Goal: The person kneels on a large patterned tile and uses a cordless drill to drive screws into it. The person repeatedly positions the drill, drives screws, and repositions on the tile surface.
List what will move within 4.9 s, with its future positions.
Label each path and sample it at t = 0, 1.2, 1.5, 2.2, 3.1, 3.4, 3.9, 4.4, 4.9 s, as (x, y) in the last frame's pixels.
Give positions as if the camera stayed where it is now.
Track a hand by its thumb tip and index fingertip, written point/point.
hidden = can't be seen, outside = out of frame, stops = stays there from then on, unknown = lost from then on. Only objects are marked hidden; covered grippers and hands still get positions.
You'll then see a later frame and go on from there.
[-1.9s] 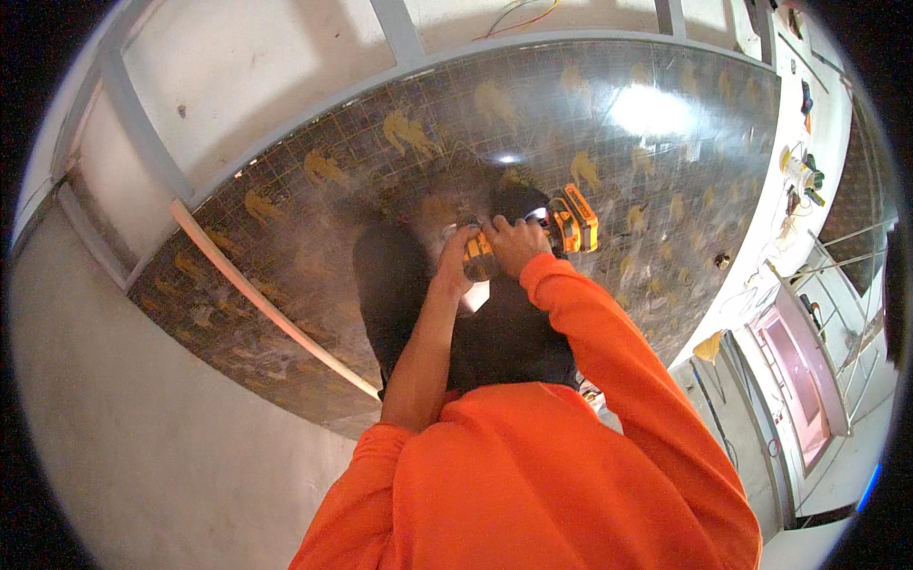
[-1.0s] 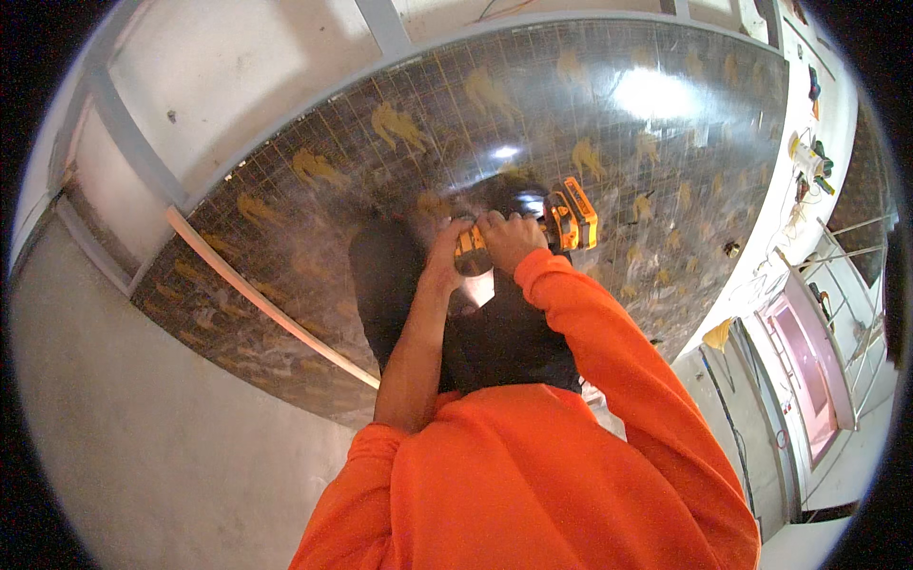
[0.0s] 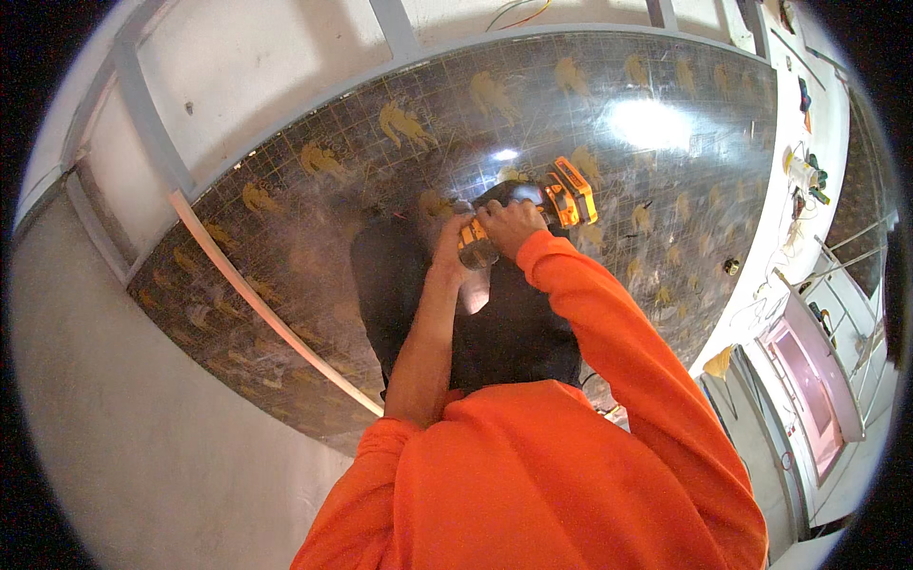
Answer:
orange and black cordless drill: (522, 217) (565, 365) (561, 366) (567, 369) (568, 369) (568, 366) (567, 366) (568, 367) (572, 356)
left hand: (468, 211)/(475, 213) (437, 187)/(434, 162) (432, 156)/(429, 147) (445, 159)/(435, 158) (439, 155)/(431, 156) (449, 152)/(443, 148) (451, 151)/(443, 150) (450, 183)/(437, 157) (480, 222)/(470, 204)
right hand: (491, 226)/(491, 218) (545, 364)/(569, 348) (539, 364)/(567, 350) (546, 369)/(571, 352) (547, 369)/(572, 353) (546, 367)/(570, 351) (543, 367)/(570, 349) (546, 368)/(571, 351) (548, 358)/(572, 340)

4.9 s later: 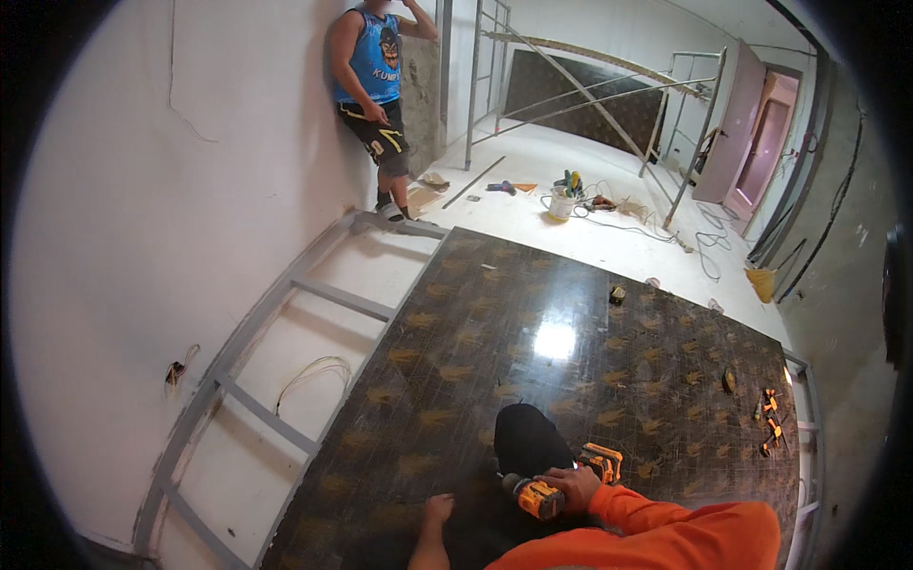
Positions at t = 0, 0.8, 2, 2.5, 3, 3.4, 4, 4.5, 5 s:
orange and black cordless drill: (559, 484) (476, 440) (523, 463) (536, 407) (495, 419) (487, 441) (473, 457) (480, 459) (480, 459)
left hand: (449, 502)/(440, 501) outside outside outside outside outside outside outside outside
right hand: (551, 506)/(537, 479) (492, 434)/(486, 427) (530, 464)/(510, 459) (544, 419)/(530, 404) (503, 422)/(483, 420) (488, 447)/(464, 450) (471, 469)/(447, 464) (524, 434)/(523, 414) (510, 433)/(503, 414)

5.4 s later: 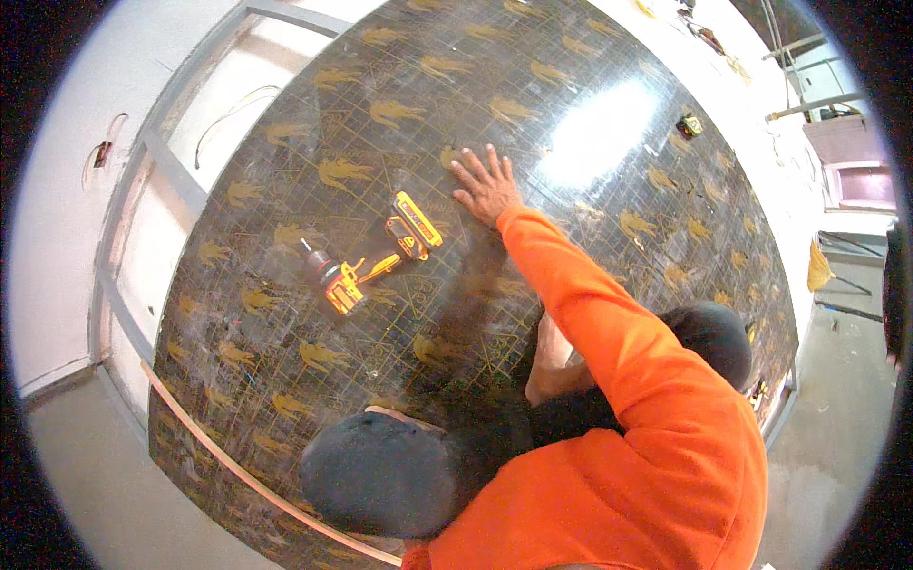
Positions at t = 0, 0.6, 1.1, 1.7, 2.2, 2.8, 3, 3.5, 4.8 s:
orange and black cordless drill: (372, 268) (372, 268) (372, 268) (372, 268) (375, 265) (420, 193) (488, 150) (578, 1) (547, 3)
left hand: (322, 450)/(320, 459) (332, 456)/(330, 466) (325, 446)/(323, 457) (336, 438)/(322, 443) (353, 447)/(346, 453) (314, 465)/(305, 472) (299, 451)/(288, 459) (377, 310)/(360, 309) (458, 65)/(459, 78)
right hand: (453, 198)/(451, 165) (469, 210)/(464, 179) (566, 160)/(575, 139) (420, 192)/(407, 166) (385, 279)/(357, 249) (444, 227)/(414, 207) (490, 182)/(469, 177) (589, 35)/(550, 20) (596, 41)/(536, 25)

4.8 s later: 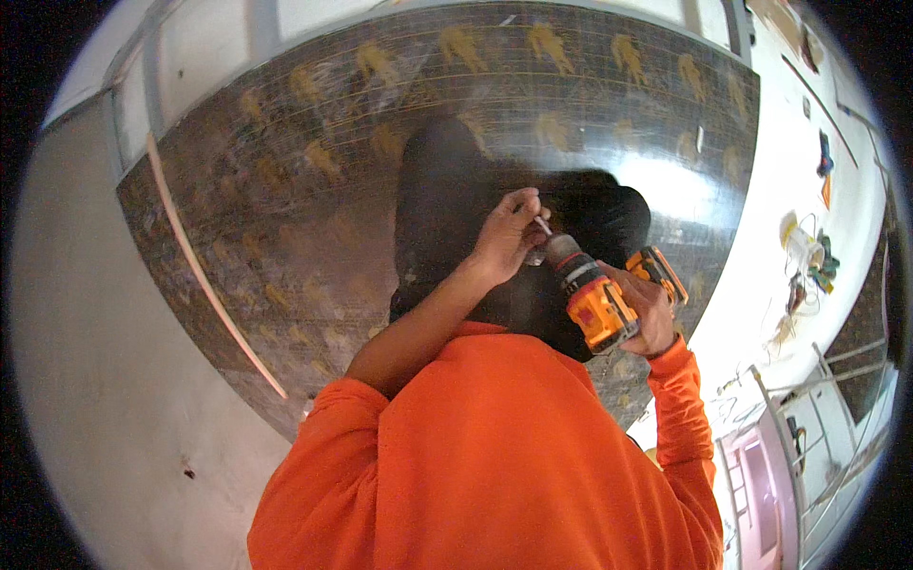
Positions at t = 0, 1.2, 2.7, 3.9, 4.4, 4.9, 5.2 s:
orange and black cordless drill: (608, 295) (603, 220) (586, 195) (610, 195) stops
left hand: (535, 202)/(534, 194) (556, 200)/(569, 171) (547, 153)/(561, 160) (563, 155)/(571, 161) (561, 157)/(564, 165) (559, 163)/(563, 170) (556, 163)/(560, 172)
right hand: (595, 333)/(602, 267) (604, 242)/(593, 188) (584, 212)/(581, 171) (581, 205)/(581, 173) stops

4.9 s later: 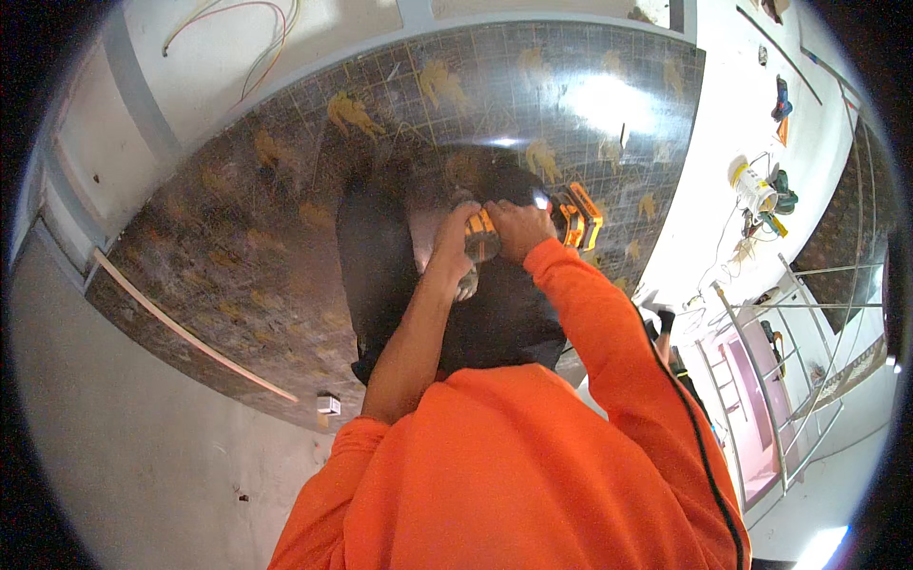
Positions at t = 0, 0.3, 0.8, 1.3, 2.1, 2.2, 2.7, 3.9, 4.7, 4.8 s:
orange and black cordless drill: (525, 228) (524, 227) (520, 225) (519, 223) (517, 220) (516, 219) (514, 219) (514, 215) (515, 242) (521, 289)
left hand: (471, 205)/(476, 207) (469, 205)/(474, 208) (466, 202)/(472, 206) (464, 201)/(471, 205) (462, 197)/(469, 200) (462, 197)/(469, 201) (458, 196)/(468, 201) (457, 196)/(464, 199) (449, 179)/(451, 167) (454, 181)/(450, 157)
right hand: (501, 235)/(493, 207) (499, 234)/(491, 207) (497, 229)/(489, 207) (497, 230)/(488, 203) (491, 218)/(488, 205) (489, 214)/(487, 205) (488, 214)/(486, 206) (487, 215)/(484, 202) (503, 249)/(495, 222) (513, 286)/(506, 264)

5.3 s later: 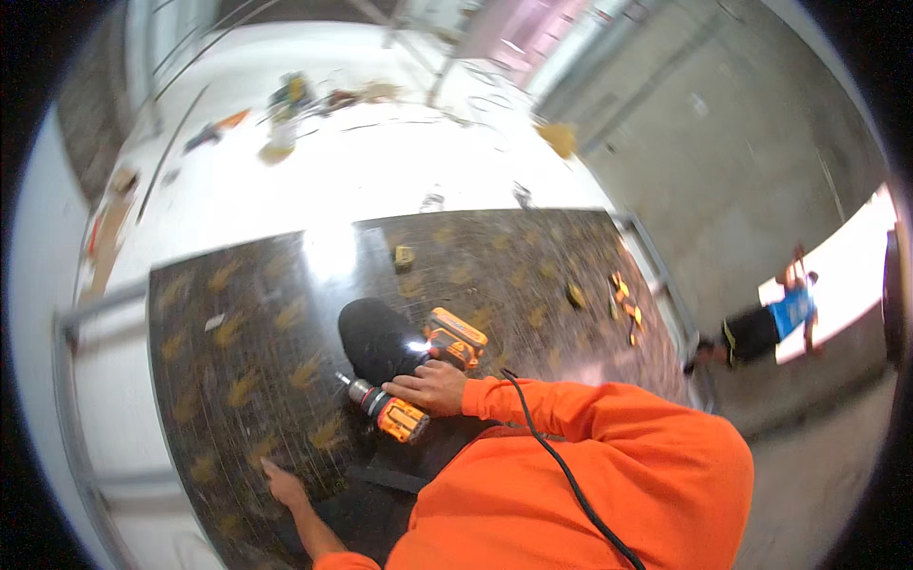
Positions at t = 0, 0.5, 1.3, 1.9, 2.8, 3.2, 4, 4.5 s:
orange and black cordless drill: (418, 388) (393, 356) (273, 419) (281, 423) (279, 430) (281, 433) (285, 433) (288, 431)
left hand: (282, 475)/(260, 456) (347, 474)/(335, 463) (315, 469)/(308, 466) (299, 468)/(306, 461) (295, 478)/(295, 456) (290, 468)/(286, 456) (285, 471)/(289, 466) (294, 473)/(294, 466)
right hand: (416, 400)/(389, 384) (398, 378)/(376, 360) (286, 422)/(260, 440) (296, 416)/(273, 454) (298, 436)/(274, 458) (298, 435)/(272, 451) (297, 440)/(280, 447) (296, 447)/(285, 448)

